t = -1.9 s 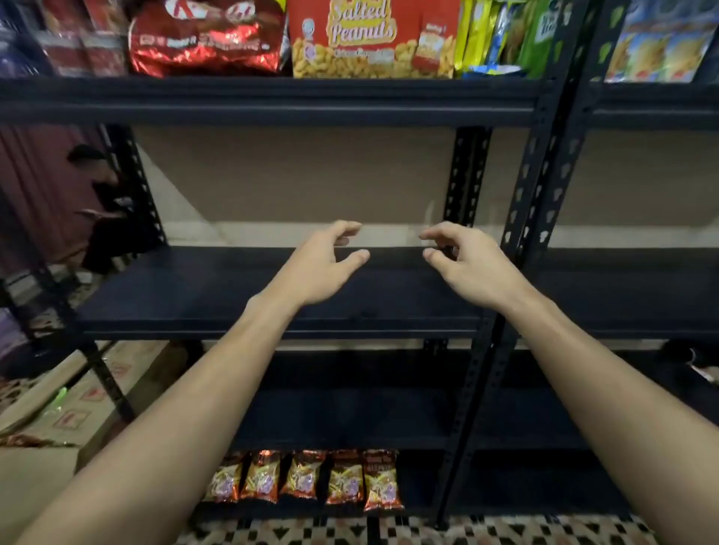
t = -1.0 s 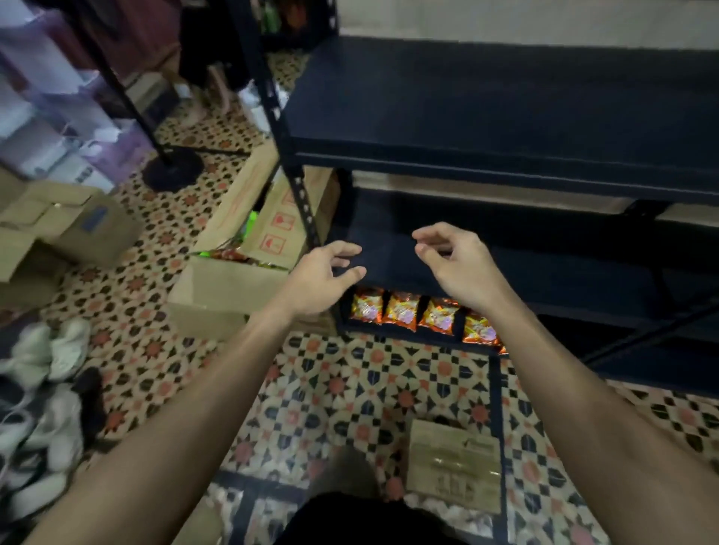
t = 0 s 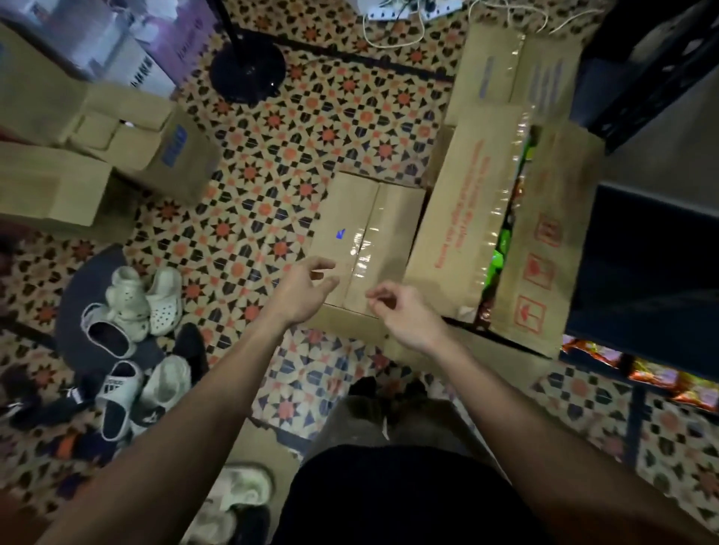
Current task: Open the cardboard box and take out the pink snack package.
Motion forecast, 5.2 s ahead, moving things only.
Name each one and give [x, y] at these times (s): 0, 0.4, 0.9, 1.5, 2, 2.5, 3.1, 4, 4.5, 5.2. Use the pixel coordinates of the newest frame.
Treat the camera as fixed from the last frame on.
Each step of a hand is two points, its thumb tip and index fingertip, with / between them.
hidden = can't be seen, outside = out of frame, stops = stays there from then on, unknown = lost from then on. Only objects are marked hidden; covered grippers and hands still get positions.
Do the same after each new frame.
cardboard box with blue sticker: [362, 249] [362, 249] [362, 249] [367, 247] [352, 283] [345, 364] [348, 414] outside outside outside
left hand: [337, 276]/[335, 265] [310, 246]/[307, 241] [308, 243]/[309, 238] [307, 259]/[311, 254] [310, 277]/[314, 270] [317, 295]/[324, 282] [329, 332]/[327, 334] [511, 460]/[505, 460] outside outside
right hand: [369, 298]/[363, 295] [337, 268]/[333, 273] [343, 292]/[340, 296] [343, 316]/[358, 323] [341, 351]/[350, 355] [368, 445]/[366, 451] [365, 511]/[363, 515] outside outside outside

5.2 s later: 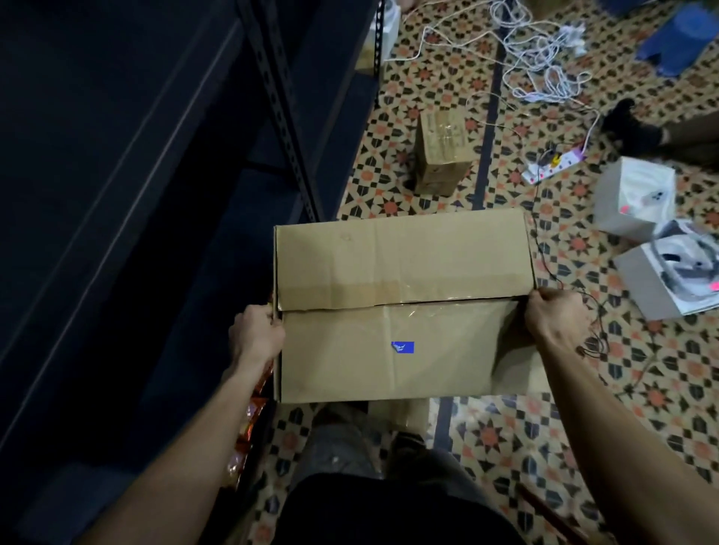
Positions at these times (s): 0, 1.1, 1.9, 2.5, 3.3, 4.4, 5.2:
cardboard box with blue sticker: [404, 306] [429, 223] [404, 228] [409, 236] [411, 245] [415, 255] [411, 252]
left hand: [274, 321]/[279, 332] [347, 247]/[352, 252] [341, 236]/[340, 237] [341, 246]/[339, 241] [340, 274]/[342, 276] [380, 263]/[374, 252] [353, 233]/[342, 212]
right hand: [534, 293]/[529, 295] [499, 210]/[493, 219] [468, 217]/[468, 220] [406, 236]/[408, 232] [397, 232]/[403, 234] [403, 271]/[424, 273] [401, 258]/[408, 259]

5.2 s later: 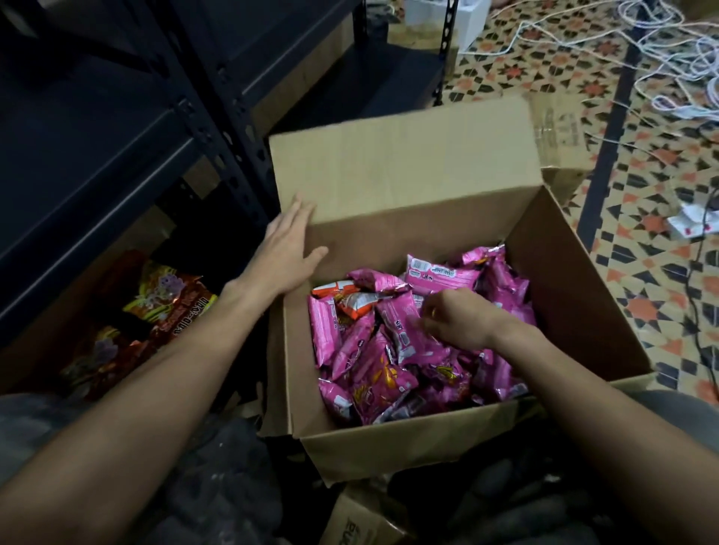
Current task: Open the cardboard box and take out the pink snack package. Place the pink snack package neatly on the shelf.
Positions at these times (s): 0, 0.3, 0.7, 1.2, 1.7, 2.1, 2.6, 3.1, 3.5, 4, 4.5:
pink snack package: [407, 328] [407, 328] [407, 328] [407, 328] [411, 321] [349, 290] [380, 333] [329, 315] outside hidden hidden
pink snack package: [380, 388] [380, 388] [380, 388] [380, 388] [380, 388] [359, 365] [361, 376] [353, 362] outside outside outside
pink snack package: hidden hidden hidden [455, 325] [462, 293] [437, 264] [410, 277] [370, 240] outside hidden hidden
pink snack package: hidden hidden hidden hidden hidden [443, 231] [426, 249] [398, 200] [71, 155] outside outside
left hand: [325, 249]/[311, 202] [328, 241]/[322, 222] [372, 277]/[364, 251] [396, 311]/[379, 328] [425, 321]/[391, 320] [361, 308]/[351, 300] [387, 358]/[366, 350] [348, 343]/[338, 343] outside unknown
right hand: [417, 321]/[434, 327] [421, 286]/[431, 281] [439, 281]/[441, 266] [449, 328]/[456, 318] [461, 295]/[463, 279] [439, 260]/[438, 245] [408, 282]/[410, 253] [375, 234]/[372, 210] outside outside outside

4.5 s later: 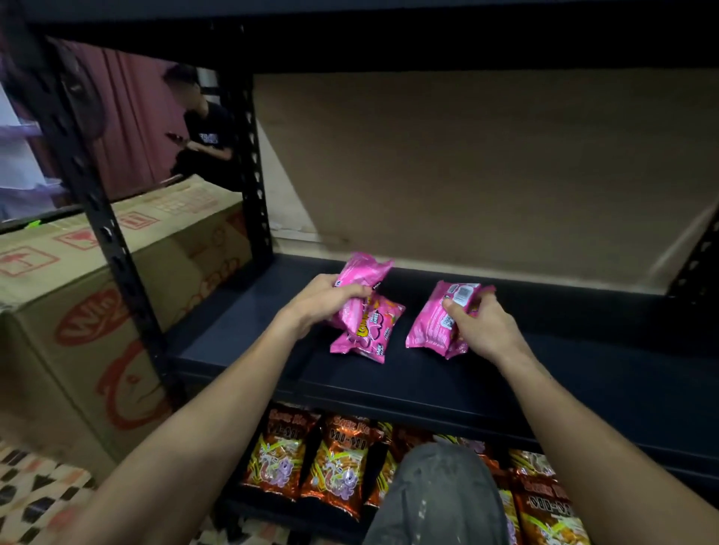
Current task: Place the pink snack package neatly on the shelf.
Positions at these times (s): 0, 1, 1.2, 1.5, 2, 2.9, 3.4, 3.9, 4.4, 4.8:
pink snack package: [358, 285] [315, 299] [324, 282] [326, 292] [330, 280] [308, 260] [295, 257] [301, 257] stops
pink snack package: [373, 328] [370, 318] [380, 314] [393, 312] [420, 308] [435, 297] [415, 299] [424, 307] [343, 279] [292, 267]
pink snack package: [442, 317] [431, 317] [431, 317] [431, 317] [431, 317] [431, 317] [431, 317] [488, 309] [446, 306] [434, 305]
pink snack package: [467, 320] [543, 331] stops
left hand: [370, 291]/[367, 298] [295, 259]/[286, 259] [339, 294]/[328, 283] [296, 309]/[310, 271] [303, 295]/[331, 261] [317, 276]/[319, 253] [337, 272]/[331, 250] [410, 299]/[385, 300] [327, 280]/[305, 258] [278, 269]/[256, 259]
right hand: [445, 299]/[466, 300] [366, 333]/[369, 308] [370, 333]/[379, 309] [383, 332]/[393, 306] [405, 326]/[417, 301] [416, 311]/[429, 290] [412, 307]/[418, 283] [482, 318]/[490, 307] [457, 320]/[465, 308] [451, 321]/[457, 309]

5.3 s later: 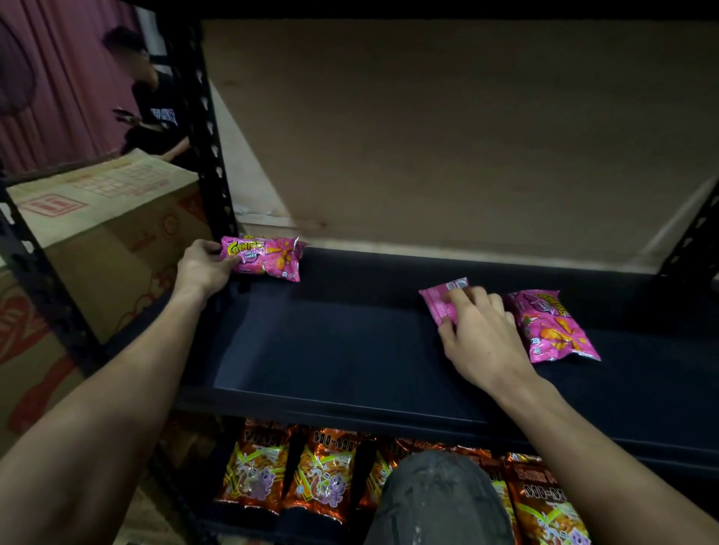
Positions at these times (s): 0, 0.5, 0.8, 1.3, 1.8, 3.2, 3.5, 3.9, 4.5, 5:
pink snack package: [447, 302] [432, 301] [440, 310] [500, 328] [578, 326] [271, 280] [254, 273] [250, 275] [250, 268] [250, 268]
pink snack package: [553, 326] [553, 326] [553, 326] [553, 326] [553, 326] [517, 309] [513, 311] [492, 311] [384, 333] [350, 330]
left hand: [240, 255]/[219, 249] [232, 244]/[222, 235] [329, 277]/[334, 275] [456, 333]/[440, 297] [557, 339]/[515, 289] [250, 278]/[242, 271] [234, 269]/[218, 260] [231, 268]/[207, 261] [304, 290]/[300, 284] [318, 332]/[314, 311]
right hand: [447, 315]/[448, 296] [433, 316]/[440, 283] [445, 325]/[465, 303] [511, 335]/[514, 335] [593, 335]/[552, 339] [512, 333]/[531, 311] [509, 334]/[526, 312] [490, 341]/[500, 308] [400, 373]/[393, 315] [400, 372]/[402, 313]

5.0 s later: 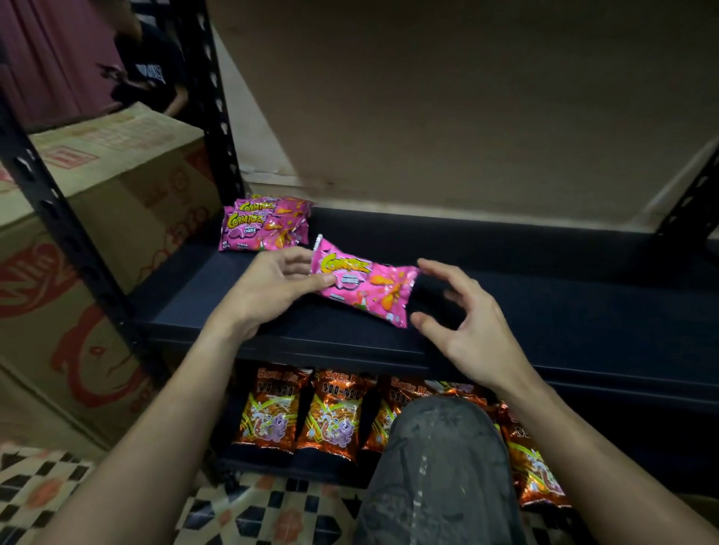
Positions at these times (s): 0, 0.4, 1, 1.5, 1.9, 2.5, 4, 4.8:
pink snack package: [363, 282] [260, 251] [251, 242] [252, 246] [252, 250] [252, 250] hidden hidden
left hand: [334, 281]/[328, 264] [232, 256]/[231, 243] [224, 246]/[209, 230] [223, 249]/[210, 237] [211, 243]/[193, 238] [561, 430]/[567, 422] outside outside
right hand: [412, 316]/[415, 262] [408, 306]/[408, 287] [412, 308]/[409, 293] [410, 311]/[408, 295] [411, 312]/[410, 296] [621, 440]/[615, 409] outside outside

